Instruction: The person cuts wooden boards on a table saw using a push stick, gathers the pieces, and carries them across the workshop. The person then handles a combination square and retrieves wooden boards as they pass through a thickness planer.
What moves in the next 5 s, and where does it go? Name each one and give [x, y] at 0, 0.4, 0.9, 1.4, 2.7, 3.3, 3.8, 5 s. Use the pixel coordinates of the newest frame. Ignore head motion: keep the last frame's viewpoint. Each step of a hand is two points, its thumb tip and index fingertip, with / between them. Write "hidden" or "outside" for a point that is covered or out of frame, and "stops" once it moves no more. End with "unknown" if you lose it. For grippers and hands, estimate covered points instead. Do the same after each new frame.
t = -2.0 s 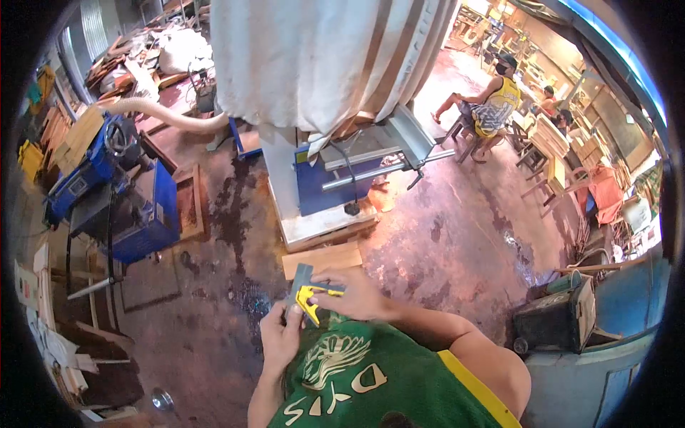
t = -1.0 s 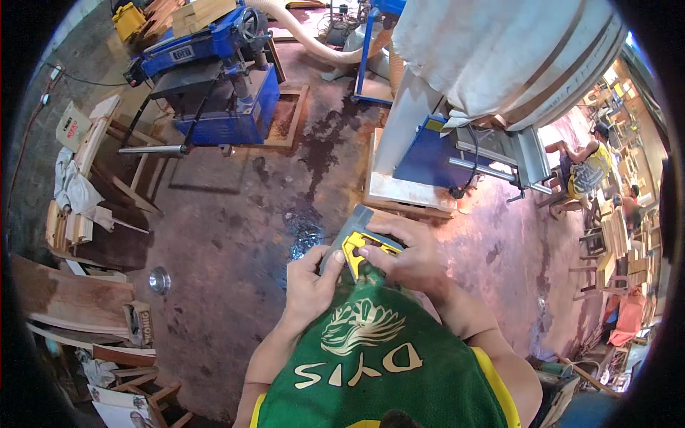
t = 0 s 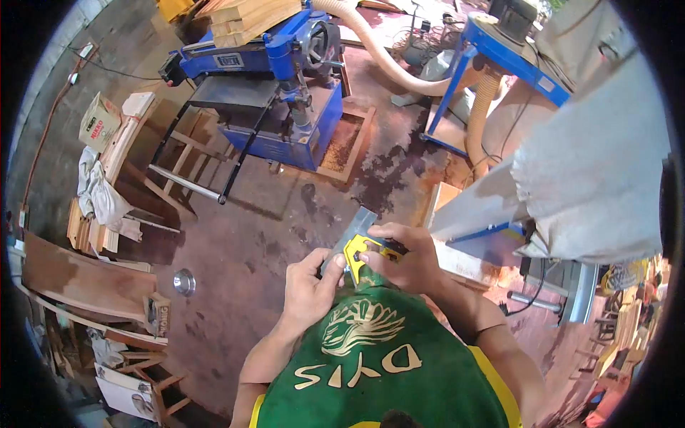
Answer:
yellow combination square: [356, 245] [328, 160] [277, 100] [298, 97] [311, 94] [203, 211] [144, 206] [133, 109]
left hand: [342, 258]/[342, 268] [313, 162]/[316, 176] [270, 97]/[271, 103] [293, 86]/[292, 89] [311, 95]/[307, 103] [197, 213]/[197, 217] [144, 231]/[149, 236] [133, 115]/[135, 115]
right hand: [364, 261]/[368, 233] [333, 160]/[337, 144] [280, 95]/[286, 87] [348, 47]/[350, 39] [400, 56]/[398, 55] [202, 205]/[204, 201] [138, 194]/[143, 197] [201, 172]/[205, 175]

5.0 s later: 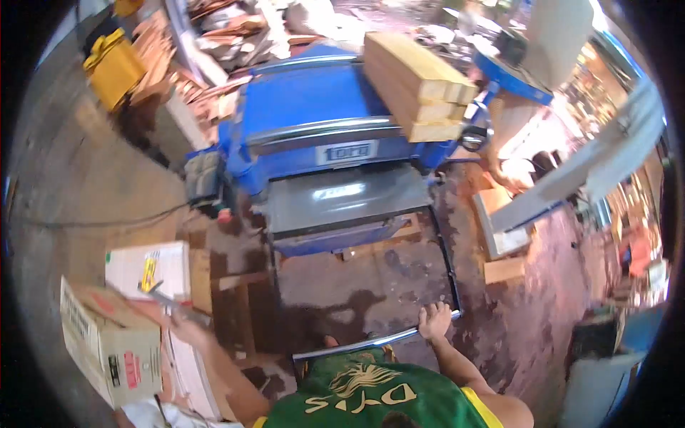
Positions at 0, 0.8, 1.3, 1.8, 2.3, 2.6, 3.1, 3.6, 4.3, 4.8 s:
left hand: [179, 302]/[174, 298] [228, 217]/[222, 219] [218, 204]/[218, 213] [298, 269]/[276, 262] [521, 231]/[525, 219] [534, 204]/[544, 191] [513, 178]/[514, 166] [460, 276]/[452, 285] [433, 316]/[428, 331] [436, 315]/[432, 328]
right hand: [423, 310]/[429, 308] [426, 314]/[431, 313] [423, 312]/[427, 311] [432, 341]/[442, 333] [517, 319]/[520, 315] [525, 290]/[525, 288] [517, 215]/[517, 209] [475, 154]/[468, 145] [484, 121]/[480, 115] [487, 136]/[480, 130]

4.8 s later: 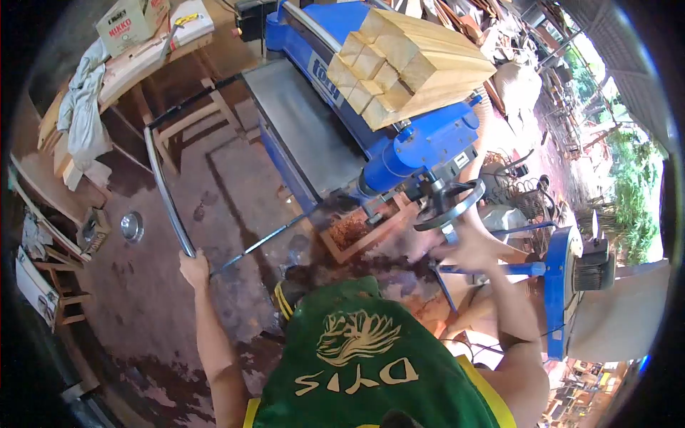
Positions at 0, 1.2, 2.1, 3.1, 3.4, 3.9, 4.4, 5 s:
planer handwheel with crank: [448, 205] [449, 206] [447, 204] [463, 210] [463, 210] [463, 210] [463, 210] [447, 202]
pale wooden board: hidden hidden hidden [478, 57] [481, 54] [484, 55] [457, 21] [279, 155]
left hand: [200, 250]/[187, 252] [198, 249]/[185, 250] [197, 249]/[182, 249] [440, 105]/[460, 72] [444, 88]/[455, 64] [457, 90]/[462, 71] [250, 163]/[213, 77] [237, 200]/[232, 187]
right hand: [446, 230]/[452, 222] [445, 231]/[448, 211] [444, 226]/[451, 204] [476, 238]/[487, 232] [457, 279]/[467, 276] [459, 273]/[468, 268] [485, 254]/[485, 250] [495, 213]/[487, 212]

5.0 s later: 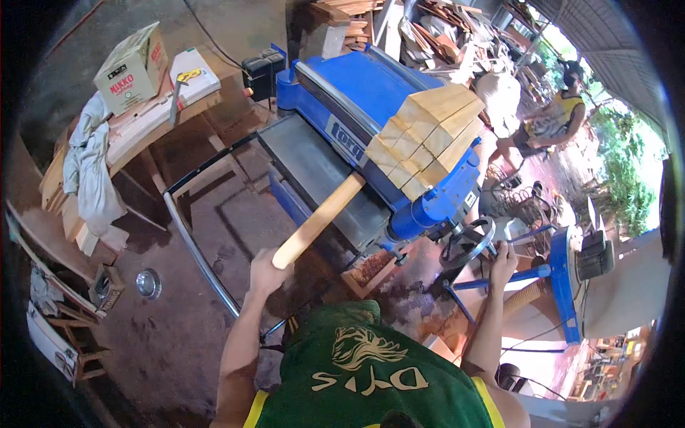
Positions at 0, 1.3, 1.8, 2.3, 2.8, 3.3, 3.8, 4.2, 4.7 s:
pale wooden board: [319, 220] [322, 214] [331, 204] [339, 197] [340, 201] [340, 201] hidden hidden hidden
pale wooden board: hidden hidden hidden hidden [466, 122] [479, 131] [483, 136] [453, 141] [441, 123]
left hand: [288, 267]/[281, 255] [290, 252]/[286, 241] [311, 235]/[299, 223] [324, 215]/[301, 196] [356, 162]/[328, 130] [455, 155]/[460, 130] [456, 167]/[447, 138] [467, 184]/[452, 150] [489, 186]/[493, 146]
right hand: [505, 243]/[498, 243] [466, 269]/[462, 272] [462, 254]/[459, 258] [464, 255]/[460, 259] [471, 257]/[468, 254] [474, 271]/[478, 267] [525, 222]/[524, 216] [495, 110]/[486, 111] [507, 104]/[500, 102]

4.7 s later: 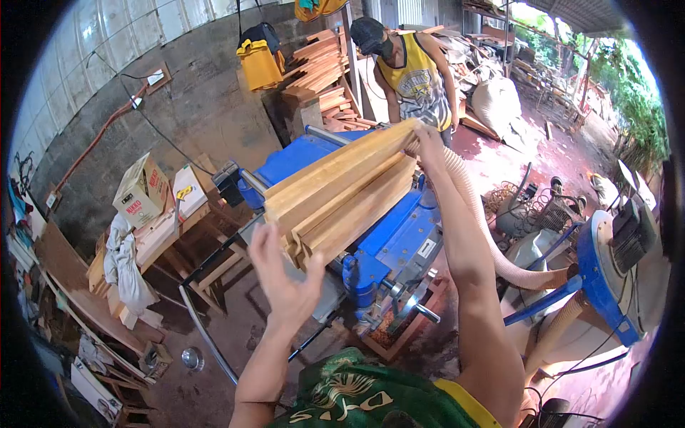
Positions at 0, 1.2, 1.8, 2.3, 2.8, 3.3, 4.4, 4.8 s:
pale wooden board: [359, 184] [269, 309] [291, 290] [295, 285] [301, 280] [277, 289] hidden hidden
pale wooden board: [321, 177] [321, 177] [321, 177] [321, 177] [321, 177] [321, 177] [334, 168] [338, 170]
left hand: [311, 258]/[271, 226] [229, 334]/[234, 335] [257, 305]/[259, 310] [263, 295]/[263, 300] [269, 287]/[266, 291] [270, 247]/[252, 220] [287, 194]/[274, 182] [304, 220]/[265, 177]
right hand: [416, 128]/[416, 129] [437, 315]/[448, 308] [438, 324]/[449, 317] [451, 314]/[461, 306] [452, 303]/[460, 292] [446, 304]/[454, 291] [463, 281]/[468, 269] [449, 198]/[449, 189]

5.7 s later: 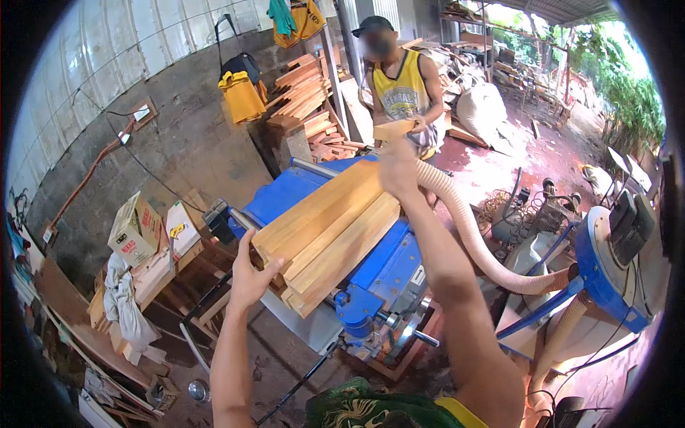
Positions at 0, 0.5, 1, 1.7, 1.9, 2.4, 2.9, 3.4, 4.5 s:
pale wooden board: [315, 211] [315, 211] [313, 210] [213, 259] [171, 313] [230, 363] [247, 348] [275, 327] [265, 322]
pale wooden board: [332, 226] [334, 226] [333, 227] [261, 266] [221, 304] [269, 360] [312, 373] [326, 376] [330, 369]
left hand: [283, 260]/[252, 230] [285, 262]/[245, 231] [286, 260]/[256, 232] [208, 358]/[177, 354] [205, 398]/[176, 393] [233, 408]/[213, 391] [239, 381]/[228, 362] [270, 352]/[260, 336] [265, 384]/[258, 356]
right hand: [383, 156]/[380, 147] [376, 156]/[384, 160] [367, 161]/[378, 162] [259, 179]/[275, 160] [174, 306]/[176, 291] [252, 352]/[250, 352] [289, 370]/[287, 370] [296, 382]/[301, 372] [281, 379]/[299, 362]

